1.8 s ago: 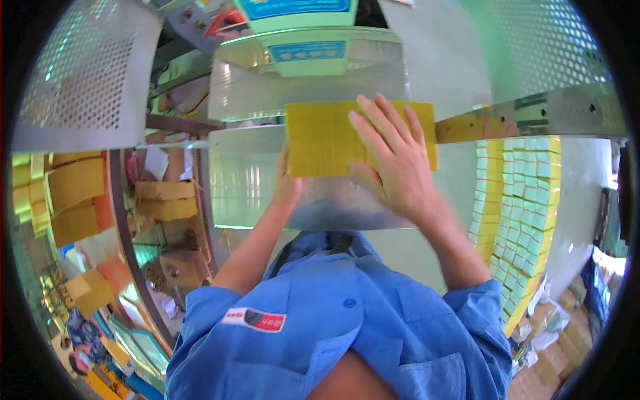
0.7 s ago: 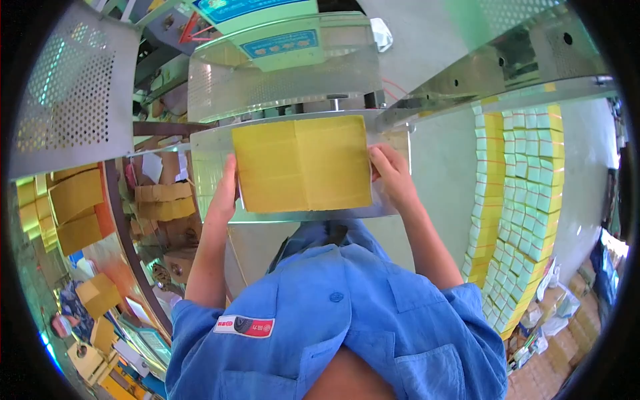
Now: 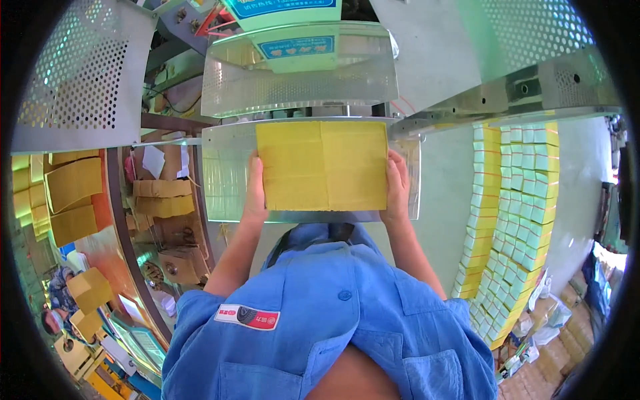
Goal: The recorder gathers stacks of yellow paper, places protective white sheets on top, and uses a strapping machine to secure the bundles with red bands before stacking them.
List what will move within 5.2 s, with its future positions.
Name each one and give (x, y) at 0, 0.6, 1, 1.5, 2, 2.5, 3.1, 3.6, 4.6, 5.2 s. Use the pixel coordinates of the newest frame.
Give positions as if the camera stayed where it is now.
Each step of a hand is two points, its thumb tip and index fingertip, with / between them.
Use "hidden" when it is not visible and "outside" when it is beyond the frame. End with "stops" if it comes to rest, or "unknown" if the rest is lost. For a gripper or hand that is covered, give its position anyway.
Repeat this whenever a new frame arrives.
stack of yellow paper: (323, 166) (319, 106) (318, 103) (324, 102) (330, 101) (294, 158) (297, 164) (303, 161) (314, 137) (314, 137)
left hand: (261, 159)/(279, 151) (264, 104)/(272, 94) (269, 103)/(272, 90) (279, 100)/(287, 96) (285, 96)/(292, 92) (235, 163)/(246, 165) (241, 178)/(240, 163) (238, 150)/(258, 151) (249, 142)/(261, 127) (252, 138)/(259, 140)
right hand: (390, 163)/(384, 151) (381, 100)/(370, 89) (379, 96)/(367, 88) (379, 98)/(364, 97) (382, 99)/(367, 96) (354, 146)/(345, 140) (357, 156)/(358, 155) (366, 145)/(357, 146) (374, 150)/(379, 130) (369, 152)/(376, 134)

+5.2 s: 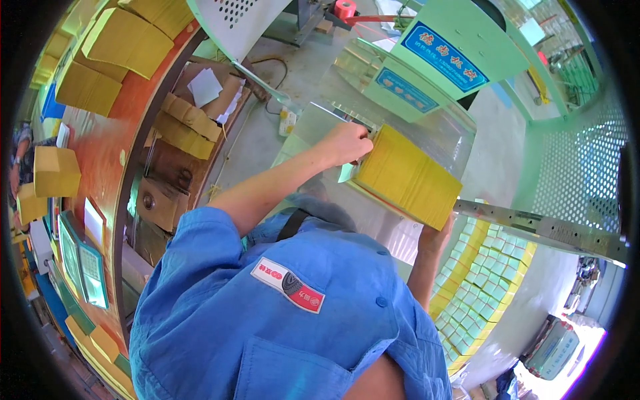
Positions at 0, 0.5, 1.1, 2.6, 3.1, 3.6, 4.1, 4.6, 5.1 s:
stack of yellow paper: (408, 177) (407, 177) (406, 179) (395, 376) (401, 389) (379, 376) (376, 357) (378, 357) (385, 361)
left hand: (367, 146)/(365, 151) (365, 145)/(359, 144) (361, 148)/(361, 149) (423, 370)/(417, 365) (421, 380)/(416, 379) (386, 369)/(383, 369) (372, 354)/(370, 353) unknown
right hand: (433, 209)/(444, 199) (436, 211)/(443, 201) (440, 210)/(441, 199) (378, 389)/(381, 384) (390, 399)/(392, 396) (382, 383)/(379, 379) (381, 364)/(378, 361) (376, 363)/(372, 359) (369, 366)/(369, 363)

